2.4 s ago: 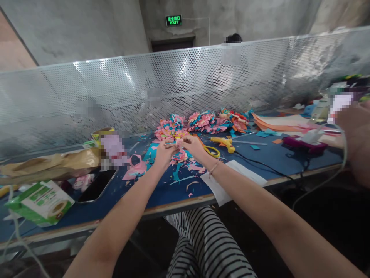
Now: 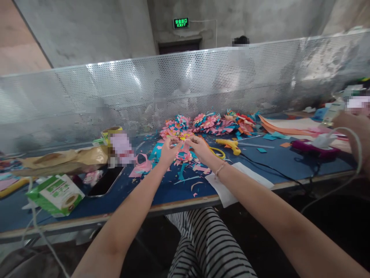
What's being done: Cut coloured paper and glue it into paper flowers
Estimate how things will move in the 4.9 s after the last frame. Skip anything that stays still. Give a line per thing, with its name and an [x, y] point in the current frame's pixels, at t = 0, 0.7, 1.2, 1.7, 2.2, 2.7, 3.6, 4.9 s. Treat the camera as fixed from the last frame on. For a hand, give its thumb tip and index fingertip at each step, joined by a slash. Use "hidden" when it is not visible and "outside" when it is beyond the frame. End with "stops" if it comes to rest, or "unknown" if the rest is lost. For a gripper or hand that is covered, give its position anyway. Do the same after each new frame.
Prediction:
yellow hot glue gun: [229, 144] [229, 144] [229, 144] [224, 130] [195, 136] [195, 135] [225, 142] [227, 144]
pink paper flower with blue centre: [184, 156] [184, 156] [184, 156] [184, 156] [184, 156] [184, 156] [184, 156] [189, 137]
small cream paper petal: [181, 144] [165, 140] [174, 143] [175, 146] [177, 149] [177, 148] [172, 148] [167, 141]
left hand: [183, 143]/[177, 141] [164, 137]/[165, 137] [176, 144]/[173, 145] [174, 147]/[173, 148] [177, 149]/[175, 149] [178, 149]/[176, 148] [172, 150]/[170, 150] [166, 142]/[165, 143]
right hand: [185, 141]/[188, 143] [184, 142]/[189, 146] [205, 140]/[211, 138] [222, 138]/[222, 135] [198, 142]/[202, 138] [198, 141]/[203, 138] [219, 143]/[225, 137] [196, 136]/[195, 130]

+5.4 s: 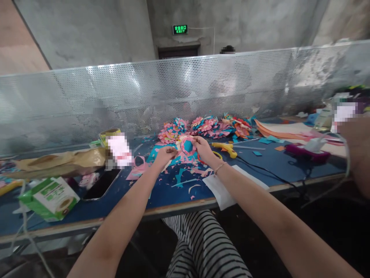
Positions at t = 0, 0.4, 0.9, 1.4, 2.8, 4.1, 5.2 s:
left hand: [178, 152]/[176, 153] [178, 154]/[177, 151] [179, 152]/[171, 149] [179, 152]/[171, 149] [179, 153]/[175, 147] [181, 150]/[179, 147] [180, 150]/[184, 146]
right hand: [191, 139]/[191, 140] [192, 142]/[190, 140] [187, 144]/[190, 137] [186, 148]/[190, 136] [186, 147]/[192, 134] [195, 143]/[194, 142] [195, 145]/[193, 147]

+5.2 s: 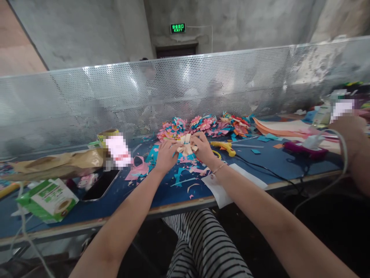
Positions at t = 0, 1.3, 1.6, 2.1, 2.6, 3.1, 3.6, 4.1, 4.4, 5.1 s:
scissors with red and yellow handles: [213, 154] [213, 154] [213, 154] [213, 154] [213, 154] [213, 154] [213, 154] [213, 154] [213, 154] [200, 153]
pink paper flower with blue centre: [186, 144] [185, 144] [183, 141] [179, 144] [175, 143] [167, 140] [159, 141] [164, 141] [168, 144] [179, 156]
left hand: [178, 150]/[182, 146] [178, 150]/[182, 148] [182, 149]/[178, 144] [175, 148]/[172, 144] [173, 145]/[168, 146] [166, 144]/[161, 144] [159, 145]/[154, 146] [163, 145]/[157, 145] [168, 148]/[162, 147] [168, 160]/[164, 157]
right hand: [193, 144]/[191, 147] [192, 146]/[190, 145] [188, 144]/[190, 134] [184, 144]/[183, 136] [181, 149]/[185, 154] [188, 142]/[187, 146] [195, 139]/[196, 143] [195, 141]/[192, 138] [196, 141]/[193, 143] [203, 155]/[202, 149]

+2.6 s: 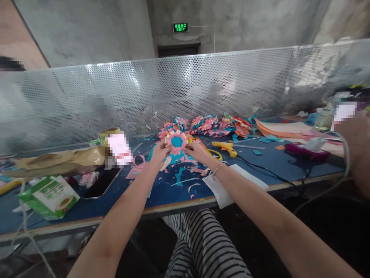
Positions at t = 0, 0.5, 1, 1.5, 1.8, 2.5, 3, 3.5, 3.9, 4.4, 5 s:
scissors with red and yellow handles: [213, 154] [213, 154] [213, 154] [213, 154] [213, 154] [202, 153] [202, 140] [201, 131] [192, 135] [186, 144] [184, 144]
pink paper flower with blue centre: [177, 142] [168, 139] [160, 140] [165, 141] [170, 143] [180, 156] stops
cream paper strip: [166, 163] [166, 163] [166, 163] [166, 163] [166, 163] [164, 164] [164, 163] [165, 153] [168, 147] [162, 141] [162, 143]
left hand: [175, 145]/[169, 145] [167, 143]/[163, 144] [160, 144]/[156, 145] [165, 144]/[158, 144] [170, 147]/[163, 146] [169, 159]/[165, 156] [167, 155]/[164, 154] [164, 148]/[162, 147] [167, 148]/[164, 143] [163, 140]/[160, 140] [164, 141]/[162, 141]
right hand: [183, 149]/[186, 153] [189, 142]/[189, 146] [197, 139]/[197, 143] [196, 141]/[193, 137] [198, 141]/[194, 142] [204, 155]/[203, 149] [204, 147]/[205, 142] [200, 139]/[204, 135] [192, 144]/[197, 138] [187, 150]/[191, 142] [187, 152]/[190, 145]

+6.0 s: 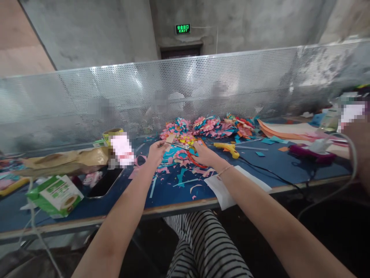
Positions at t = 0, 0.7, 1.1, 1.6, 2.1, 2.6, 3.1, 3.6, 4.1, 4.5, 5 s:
scissors with red and yellow handles: [186, 149] [186, 149] [185, 148] [186, 150] [185, 149] [186, 152] [186, 153] [193, 147] [201, 149] [206, 155] [206, 155]
left hand: [170, 145]/[168, 143] [174, 145]/[170, 146] [174, 146]/[170, 146] [175, 146]/[171, 146] [173, 144]/[170, 144] [176, 147]/[172, 147] [175, 151]/[172, 151] [165, 158]/[167, 154] [174, 156]/[175, 154] [170, 151]/[171, 152] [166, 147]/[167, 147]
right hand: [189, 155]/[192, 149] [188, 154]/[190, 150] [188, 155]/[189, 151] [187, 155]/[188, 152] [187, 154]/[190, 153] [187, 156]/[190, 154] [188, 157]/[191, 153] [195, 152]/[201, 146] [203, 153]/[203, 148] [200, 167]/[201, 165] [198, 164]/[198, 163]

